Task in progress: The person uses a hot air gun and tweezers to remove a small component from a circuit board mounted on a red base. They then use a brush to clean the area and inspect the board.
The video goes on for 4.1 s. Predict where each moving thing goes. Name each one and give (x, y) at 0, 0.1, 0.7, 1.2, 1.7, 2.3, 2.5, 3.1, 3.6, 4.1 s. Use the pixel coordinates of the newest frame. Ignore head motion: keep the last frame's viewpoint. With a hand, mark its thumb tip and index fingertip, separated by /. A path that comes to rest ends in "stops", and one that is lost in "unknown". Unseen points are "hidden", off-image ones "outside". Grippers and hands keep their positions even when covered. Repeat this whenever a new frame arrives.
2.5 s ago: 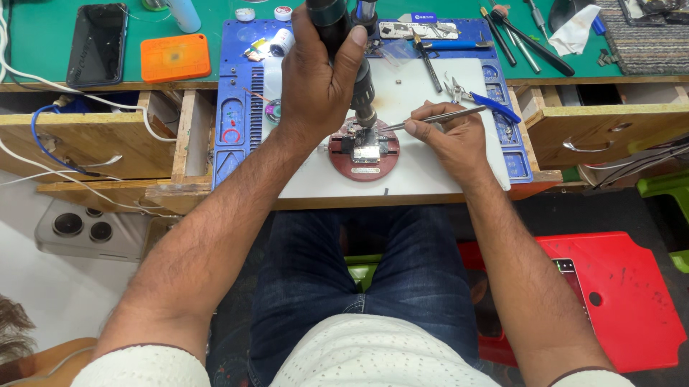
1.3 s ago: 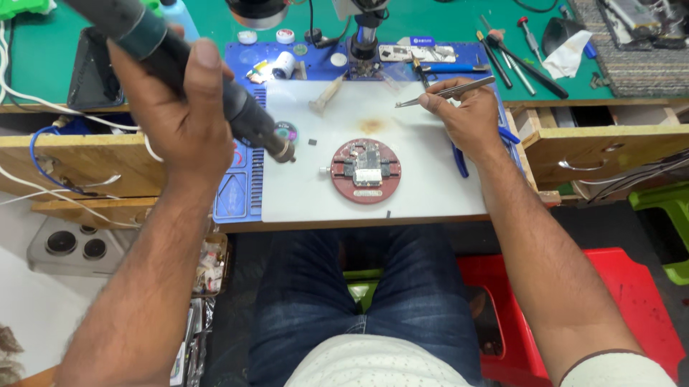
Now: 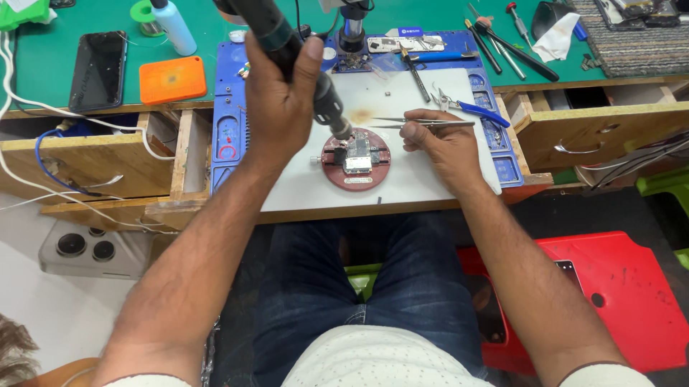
black hot air gun: (293, 62) (308, 62) (293, 48) (321, 45) (301, 49) (326, 54) (325, 51) (317, 54) (326, 60) (322, 60)
metal tweezers: (424, 123) (426, 122) (392, 129) (427, 100) (382, 125) (411, 127) (428, 114) (425, 121) (425, 126) (423, 127)
left hand: (316, 47)/(294, 36) (327, 47)/(305, 37) (314, 37)/(287, 16) (342, 33)/(318, 23) (319, 36)/(294, 26) (348, 48)/(323, 33) (346, 43)/(320, 32) (339, 45)/(315, 32) (347, 49)/(322, 35) (343, 48)/(318, 31)
right hand: (408, 127)/(407, 118) (409, 126)/(406, 114) (357, 181)/(388, 113) (418, 102)/(412, 88) (359, 190)/(369, 116) (381, 152)/(391, 109) (413, 120)/(413, 98) (406, 130)/(409, 117) (404, 133)/(407, 124) (403, 134)/(404, 125)

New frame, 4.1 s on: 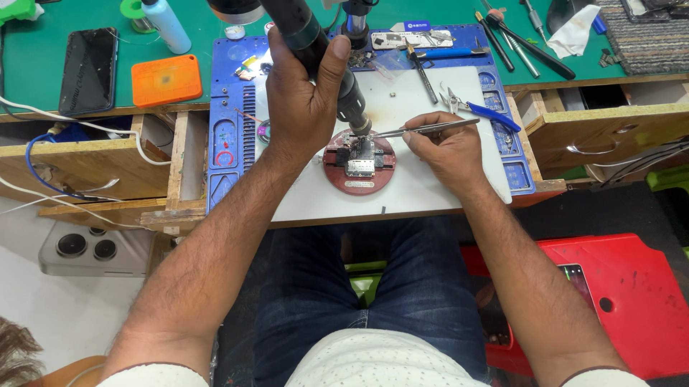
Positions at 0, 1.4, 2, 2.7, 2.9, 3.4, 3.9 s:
black hot air gun: (320, 63) (322, 66) (320, 63) (298, 56) (208, 72) (112, 175) (106, 206)
metal tweezers: (427, 129) (427, 129) (427, 129) (436, 124) (474, 121) (479, 135) (479, 136)
left hand: (342, 51)/(315, 32) (344, 56)/(317, 36) (344, 56)/(316, 33) (318, 47)/(295, 33) (220, 51)/(195, 33) (65, 143)/(61, 120) (43, 186)/(59, 159)
right hand: (407, 136)/(408, 127) (407, 137)/(409, 129) (407, 138)/(408, 129) (417, 130)/(420, 121) (447, 126)/(453, 117) (458, 139)/(462, 131) (458, 140)/(462, 131)

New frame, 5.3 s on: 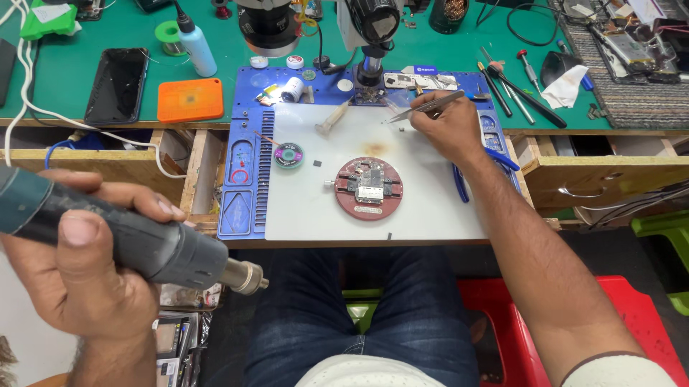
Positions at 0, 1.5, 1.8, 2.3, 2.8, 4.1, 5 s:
black hot air gun: (124, 239) (372, 90) stops
metal tweezers: (425, 106) (437, 160) stops
left hand: (87, 218)/(93, 195) (399, 83)/(371, 57) stops
right hand: (416, 116)/(416, 108) (416, 167)/(420, 158) stops

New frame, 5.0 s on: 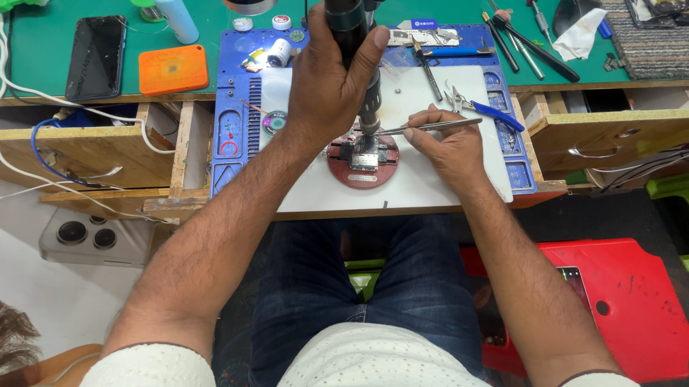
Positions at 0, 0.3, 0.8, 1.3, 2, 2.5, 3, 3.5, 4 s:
black hot air gun: (352, 49) (351, 49) (340, 41) (144, 95) (98, 162) (88, 188) (159, 121) (348, 46) (346, 47)
metal tweezers: (430, 127) (430, 127) (437, 120) (438, 75) (434, 72) (384, 89) (429, 82) (430, 122) (427, 125)
left hand: (381, 40)/(351, 9) (379, 39)/(348, 4) (365, 25)/(332, 4) (169, 87)/(144, 67) (110, 154)/(91, 130) (95, 188)/(84, 157) (191, 119)/(160, 94) (375, 27)/(343, 3) (370, 30)/(341, 6)
right hand: (408, 134)/(412, 127) (409, 134)/(412, 127) (415, 125)/(419, 117) (417, 80)/(422, 76) (414, 81)/(419, 71) (368, 102)/(373, 95) (408, 92)/(411, 82) (409, 126)/(412, 121) (405, 131)/(408, 124)

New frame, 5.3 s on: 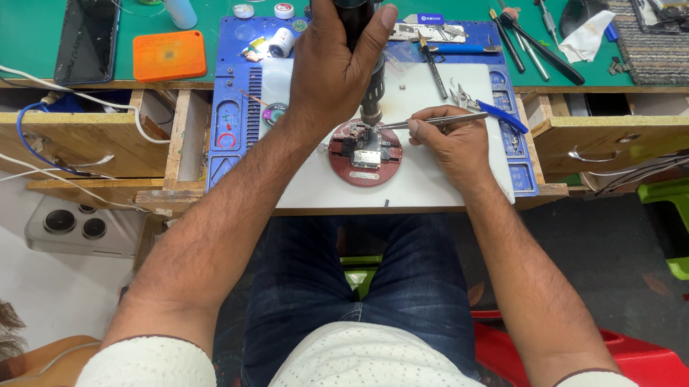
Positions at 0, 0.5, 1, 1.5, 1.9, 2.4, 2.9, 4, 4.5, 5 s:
black hot air gun: (360, 38) (360, 38) (358, 37) (358, 38) (357, 38) (356, 37) (355, 38) (299, 37) (71, 224) (58, 311)
metal tweezers: (433, 120) (433, 120) (433, 121) (434, 121) (433, 121) (434, 121) (434, 121) (447, 111) (469, 123) (486, 148)
left hand: (387, 19)/outside (386, 19)/outside (384, 21)/outside (384, 21)/outside (384, 21)/outside (384, 19)/outside (381, 20)/outside (318, 22)/(295, 9) (42, 207)/(52, 169) (32, 292)/(64, 293)
right hand: (412, 124)/(414, 120) (411, 125)/(413, 120) (411, 124)/(414, 121) (411, 125)/(413, 121) (412, 125)/(414, 121) (412, 125)/(414, 121) (412, 125)/(414, 120) (428, 111)/(432, 104) (449, 124)/(457, 114) (468, 141)/(468, 131)

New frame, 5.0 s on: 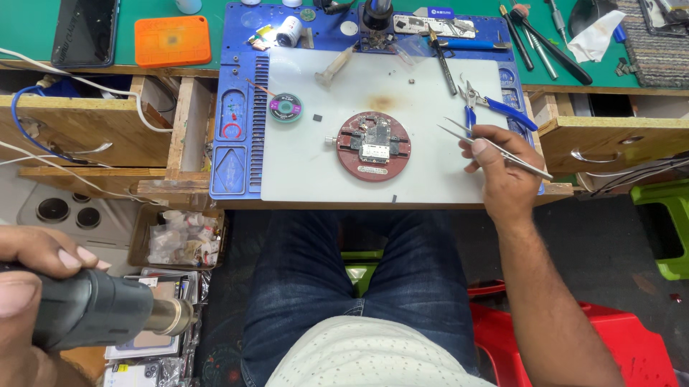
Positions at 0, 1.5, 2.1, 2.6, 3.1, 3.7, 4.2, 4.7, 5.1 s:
black hot air gun: (59, 310) (374, 48) stops
metal tweezers: (496, 149) (437, 132) (434, 132) stops
left hand: (32, 289)/(65, 290) (410, 29)/(383, 12) (408, 30)/(375, 2) (406, 33)/(375, 3) (407, 34)/(373, 5) stops
right hand: (478, 143)/(478, 131) (407, 141)/(413, 131) stops

